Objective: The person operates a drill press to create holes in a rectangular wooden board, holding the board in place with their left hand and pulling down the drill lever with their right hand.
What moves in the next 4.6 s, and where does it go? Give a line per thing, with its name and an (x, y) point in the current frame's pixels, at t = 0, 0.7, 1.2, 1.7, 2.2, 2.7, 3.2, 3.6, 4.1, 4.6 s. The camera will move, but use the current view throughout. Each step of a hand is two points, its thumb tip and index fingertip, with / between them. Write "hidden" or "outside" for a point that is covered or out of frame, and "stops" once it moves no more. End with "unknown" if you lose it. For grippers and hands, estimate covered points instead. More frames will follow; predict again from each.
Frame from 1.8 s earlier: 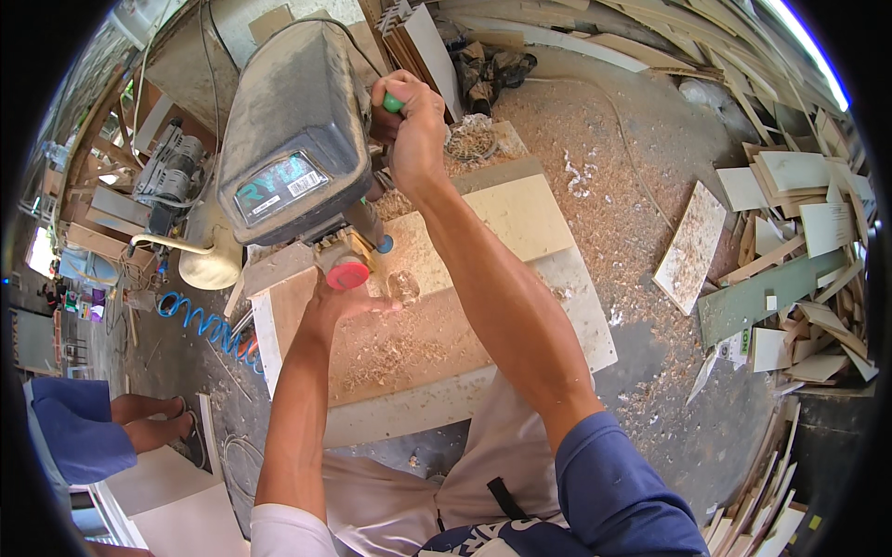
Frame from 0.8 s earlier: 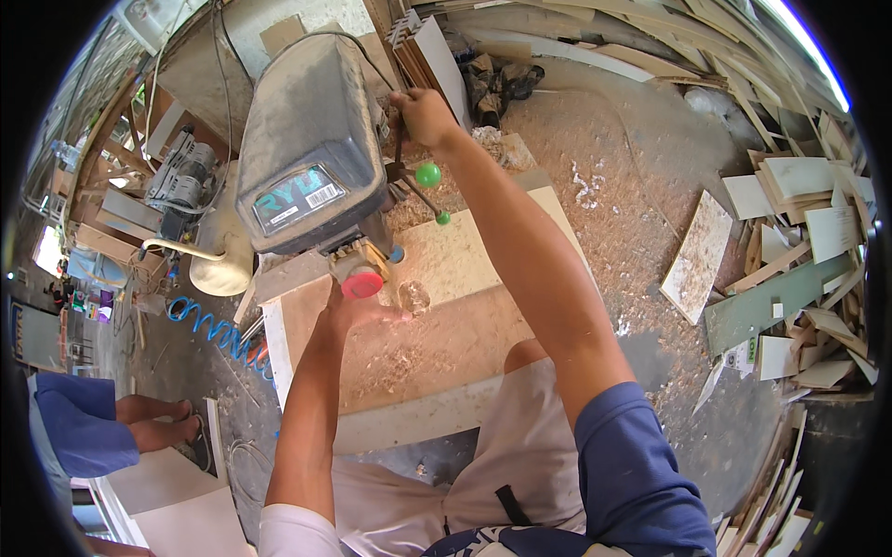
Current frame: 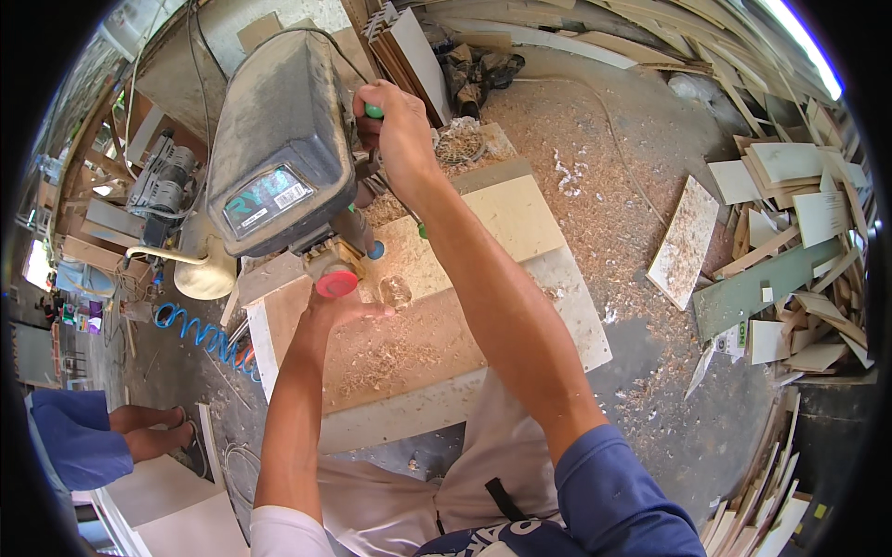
right hand: (373, 89)/(361, 116) (375, 95)/(365, 122) (376, 100)/(367, 126) (374, 103)/(364, 127) (375, 105)/(367, 128) (376, 109)/(369, 132) (377, 112)/(369, 136) (377, 114)/(370, 137) stops

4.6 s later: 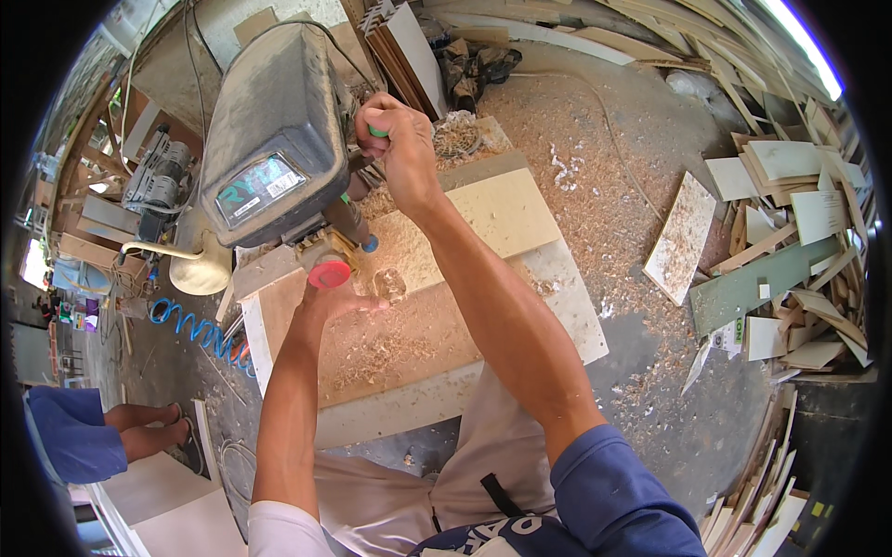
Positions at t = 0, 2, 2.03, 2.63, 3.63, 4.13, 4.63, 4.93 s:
right hand: (372, 111)/(364, 133) (353, 55)/(352, 78) (355, 53)/(355, 75) (376, 105)/(372, 135) (373, 114)/(367, 142) (355, 77)/(366, 78) (386, 143)/(389, 156) (383, 138)/(392, 148)

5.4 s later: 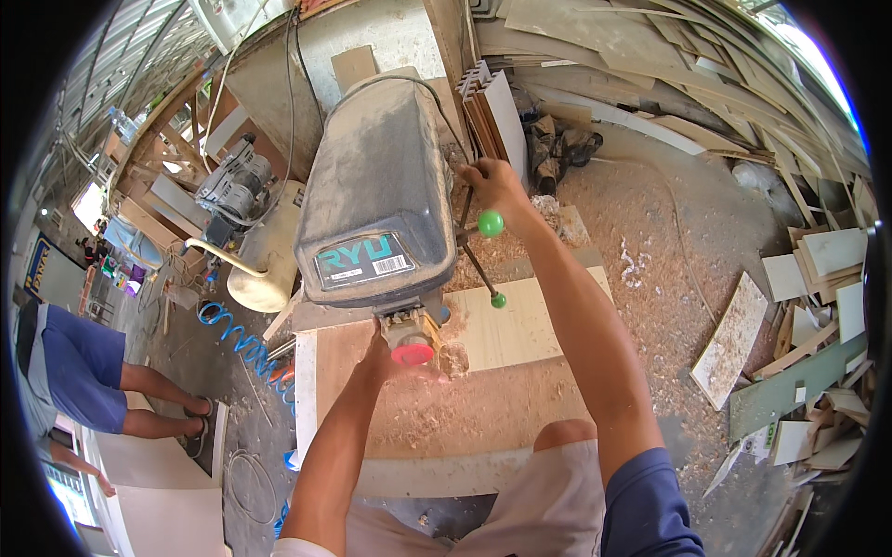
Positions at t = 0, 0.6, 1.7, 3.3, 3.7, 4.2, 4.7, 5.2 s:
right hand: (459, 170)/(468, 181) (455, 150)/(464, 153) (456, 146)/(457, 157) (458, 150)/(457, 159) (460, 150)/(458, 158) (459, 144)/(456, 152) stops

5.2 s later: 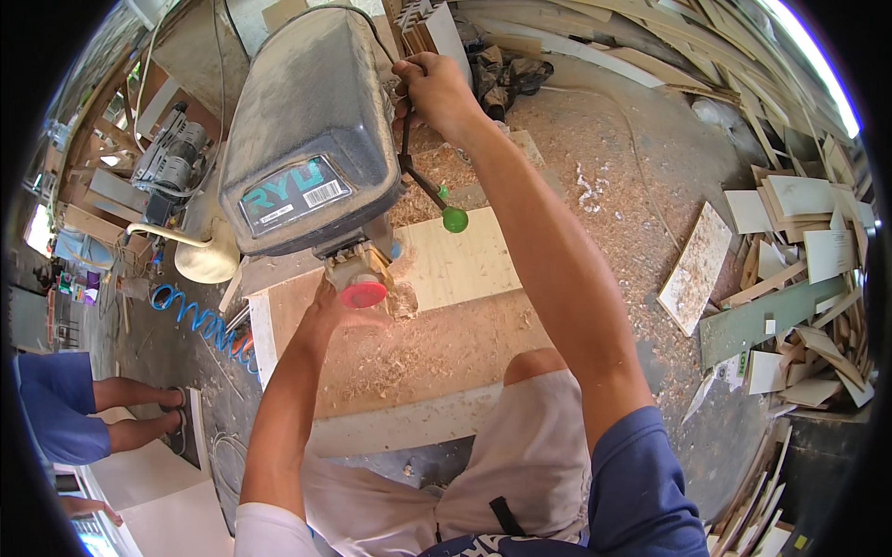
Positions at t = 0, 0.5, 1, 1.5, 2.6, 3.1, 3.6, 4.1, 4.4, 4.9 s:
left hand: (385, 323)/(370, 282) (385, 322)/(371, 283) (388, 319)/(375, 283) (388, 318)/(371, 285) (390, 323)/(364, 288) (387, 327)/(358, 252) (390, 325)/(360, 244) (387, 326)/(357, 252) (391, 329)/(358, 260) (393, 330)/(360, 259)

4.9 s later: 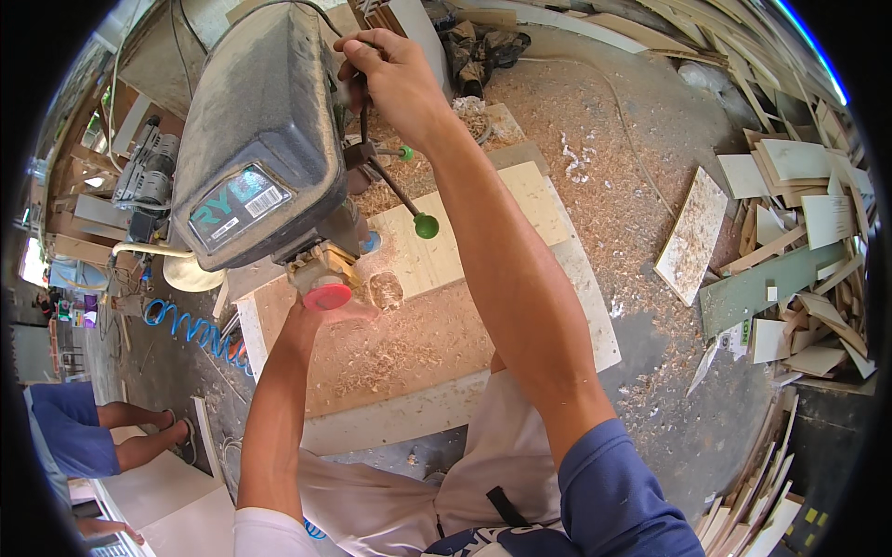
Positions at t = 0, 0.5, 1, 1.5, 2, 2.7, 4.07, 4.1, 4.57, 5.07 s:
right hand: (349, 46)/(337, 53) (349, 47)/(336, 55) (349, 48)/(336, 55) (351, 52)/(338, 57) (352, 52)/(337, 58) (350, 60)/(336, 67) (356, 58)/(336, 69) (357, 57)/(337, 68) (350, 50)/(338, 59) (363, 58)/(340, 77)

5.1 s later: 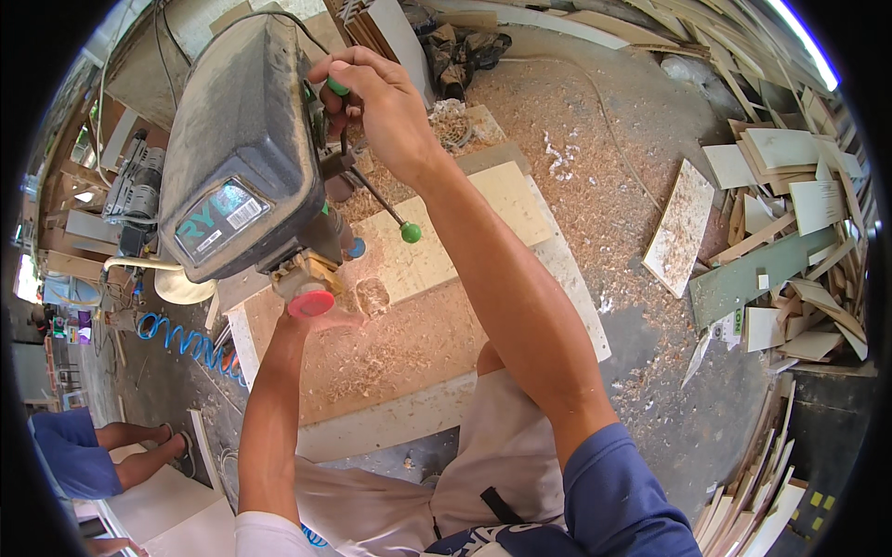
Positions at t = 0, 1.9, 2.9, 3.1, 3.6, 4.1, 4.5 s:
right hand: (339, 66)/(317, 85) (339, 75)/(323, 102) (344, 89)/(329, 118) (346, 91)/(329, 122) (348, 98)/(332, 129) stops

